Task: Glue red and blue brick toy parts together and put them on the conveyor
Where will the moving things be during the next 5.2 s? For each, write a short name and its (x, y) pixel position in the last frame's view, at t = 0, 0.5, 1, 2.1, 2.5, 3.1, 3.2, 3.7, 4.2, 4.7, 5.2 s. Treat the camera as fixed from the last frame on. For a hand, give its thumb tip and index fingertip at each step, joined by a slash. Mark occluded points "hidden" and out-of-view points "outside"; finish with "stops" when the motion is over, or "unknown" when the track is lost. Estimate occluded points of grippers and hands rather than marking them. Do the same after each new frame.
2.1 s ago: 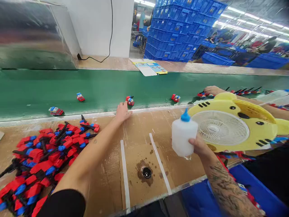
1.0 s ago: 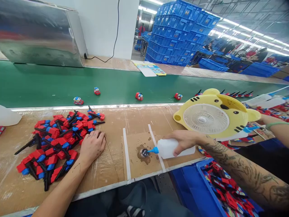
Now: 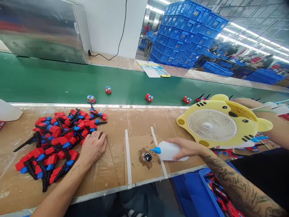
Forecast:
white glue bottle with blue nozzle: (171, 151) (169, 111) (171, 110) stops
red, white and blue brick toy body: (108, 90) (108, 90) (108, 90) (151, 107) (157, 118) (157, 119) (157, 119) (153, 121) (147, 123) (138, 117) (121, 96)
red, white and blue brick toy body: (91, 99) (91, 99) (91, 99) (91, 99) (91, 99) (91, 99) (91, 99) (91, 99) (91, 99) (91, 99) (144, 97)
red and blue brick part with black rod: hidden hidden (116, 121) (123, 130) (141, 161) (145, 165) (144, 165) (130, 130) (135, 121) (130, 111) (122, 93)
left hand: (106, 139)/(106, 136) (102, 119)/(106, 116) (118, 126)/(119, 127) (124, 134)/(127, 130) (143, 158)/(152, 160) (150, 160)/(156, 162) (148, 161)/(156, 162) (138, 133)/(135, 127) (142, 124)/(138, 118) (142, 118)/(135, 109) (125, 101)/(123, 92)
right hand: (175, 162)/(163, 143) (168, 112)/(172, 107) (167, 118)/(174, 115) (148, 110)/(144, 108) (154, 117)/(149, 113) (156, 121)/(149, 116) (156, 122)/(148, 116) (154, 123)/(147, 117) (147, 129)/(143, 119) (138, 124)/(138, 111) (139, 101)/(139, 98)

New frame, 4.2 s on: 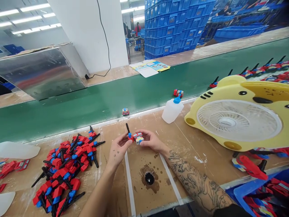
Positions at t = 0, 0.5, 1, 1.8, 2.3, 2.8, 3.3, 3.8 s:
red, white and blue brick toy body: (139, 138) (127, 133) (115, 110) (121, 113) (120, 117) (121, 118) (121, 118) (114, 126)
red, white and blue brick toy body: (126, 112) (126, 112) (132, 108) (143, 129) (146, 130) (146, 132) (146, 136) (146, 136)
red and blue brick part with black rod: (130, 135) (122, 127) (116, 107) (124, 108) (126, 117) (125, 122) (125, 122) (119, 130)
left hand: (132, 140)/(130, 133) (133, 132)/(125, 123) (120, 115)/(116, 106) (127, 109)/(120, 100) (116, 117)/(117, 104) (106, 125)/(107, 118) (108, 145)/(111, 142) (103, 144)/(109, 140)
right hand: (140, 145)/(136, 132) (129, 141)/(125, 127) (132, 112)/(131, 108) (144, 132)/(143, 126) (143, 133)/(141, 127) (142, 134)/(141, 128) (137, 126)/(136, 122) (121, 133)/(123, 133)

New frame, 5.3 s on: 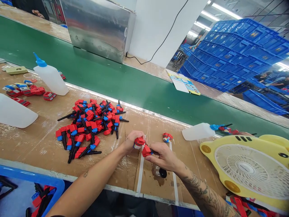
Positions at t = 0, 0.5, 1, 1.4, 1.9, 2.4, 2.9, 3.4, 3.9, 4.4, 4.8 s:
red, white and blue brick toy body: (139, 142) (134, 133) (134, 131) (136, 132) (137, 131) (138, 130) (139, 132) (139, 130) (138, 131) (136, 130) (135, 129)
red and blue brick part with black rod: (148, 151) (183, 154) (186, 153) (184, 153) (188, 154) stops
red and blue brick part with black rod: hidden hidden hidden hidden hidden (176, 136) (165, 177) (165, 177) (136, 187) (177, 186) (189, 162)
left hand: (142, 134)/(144, 141) (135, 125)/(138, 129) (132, 122)/(137, 128) (134, 122)/(138, 127) (136, 123)/(138, 127) (137, 123)/(138, 125) (138, 124)/(140, 126) (136, 122)/(139, 126) (136, 122)/(138, 126) (134, 121)/(137, 125) (132, 122)/(137, 125)
right hand: (145, 158)/(149, 158) (181, 155)/(186, 164) (186, 155)/(186, 156) (181, 143)/(180, 144) (113, 122)/(116, 119) (175, 136)/(171, 129) (189, 174)/(183, 167) (160, 212)/(158, 210) (124, 205)/(117, 210) (168, 206)/(162, 212) (186, 173)/(188, 181)

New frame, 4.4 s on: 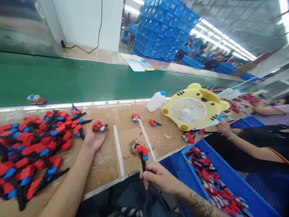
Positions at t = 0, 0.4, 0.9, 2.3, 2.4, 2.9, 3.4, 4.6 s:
red, white and blue brick toy body: (100, 127) (99, 127) (99, 127) (104, 134) (104, 134) (105, 132) (102, 130) (105, 128)
red and blue brick part with black rod: (143, 154) (153, 129) (148, 131) hidden hidden (149, 133) stops
red and blue brick part with black rod: (79, 131) (79, 131) (79, 131) (83, 137) (84, 138) (76, 135) (123, 120) (156, 147)
left hand: (95, 120)/(99, 122) (94, 121)/(99, 121) (94, 121)/(100, 122) (101, 124)/(103, 126) (102, 124)/(103, 126) (102, 124)/(104, 125) (98, 121)/(102, 124) (100, 122)/(105, 122)
right hand: (142, 173)/(141, 180) (154, 139)/(157, 143) (154, 137)/(155, 142) (75, 136)/(78, 128) (76, 134)/(79, 128) (85, 136)/(84, 133) (122, 117)/(121, 116) (160, 151)/(157, 149)

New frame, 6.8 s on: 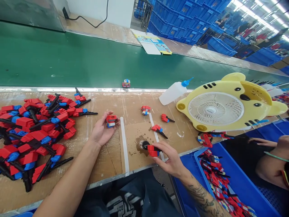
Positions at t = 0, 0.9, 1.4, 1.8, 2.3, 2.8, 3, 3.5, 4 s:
red, white and blue brick toy body: (111, 121) (89, 123) (73, 126) (77, 127) (85, 111) (99, 55) (101, 59) (124, 65) (124, 65)
red, white and blue brick toy body: (126, 83) (126, 83) (126, 83) (126, 83) (126, 83) (126, 83) (126, 83) (142, 74) (158, 64)
red and blue brick part with black rod: (154, 151) (110, 123) (95, 125) (92, 133) (98, 120) (101, 61) (101, 66) (126, 72) (126, 72)
left hand: (107, 112)/(111, 113) (109, 113)/(114, 114) (106, 113)/(111, 112) (108, 123)/(109, 105) (91, 110)/(106, 104) (90, 109)/(110, 104) (90, 108)/(110, 104) (94, 109)/(109, 105) (97, 112)/(107, 108)
right hand: (154, 157)/(152, 146) (121, 127)/(115, 118) (113, 128)/(109, 117) (111, 139)/(103, 120) (114, 122)/(108, 109) (119, 81)/(121, 75) (113, 81)/(116, 75) (135, 76)/(136, 69) (148, 82)/(148, 80)

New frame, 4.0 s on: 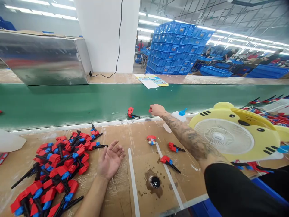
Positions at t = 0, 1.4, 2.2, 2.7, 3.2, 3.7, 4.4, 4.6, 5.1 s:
red, white and blue brick toy body: (151, 110) (92, 168) (94, 168) (116, 157) (121, 153) (123, 154) (122, 153) (122, 153) (124, 158)
red and blue brick part with black rod: (96, 146) (96, 146) (97, 144) (144, 127) (159, 140) (169, 161) (166, 190) (165, 189) (163, 182)
left hand: (109, 146)/(117, 141) (113, 151)/(119, 149) (119, 152)/(123, 150) (120, 153)/(122, 147) (119, 149)/(123, 142) (118, 150)/(123, 147) (121, 152)/(122, 146) (120, 152)/(123, 146) (122, 151)/(127, 150)
right hand: (151, 114)/(150, 112) (119, 160)/(109, 147) (98, 146)/(98, 143) (144, 133)/(139, 128) (156, 150)/(148, 142) (175, 162)/(167, 163) (168, 199)/(161, 183) (167, 198)/(161, 182) (165, 190)/(158, 174)

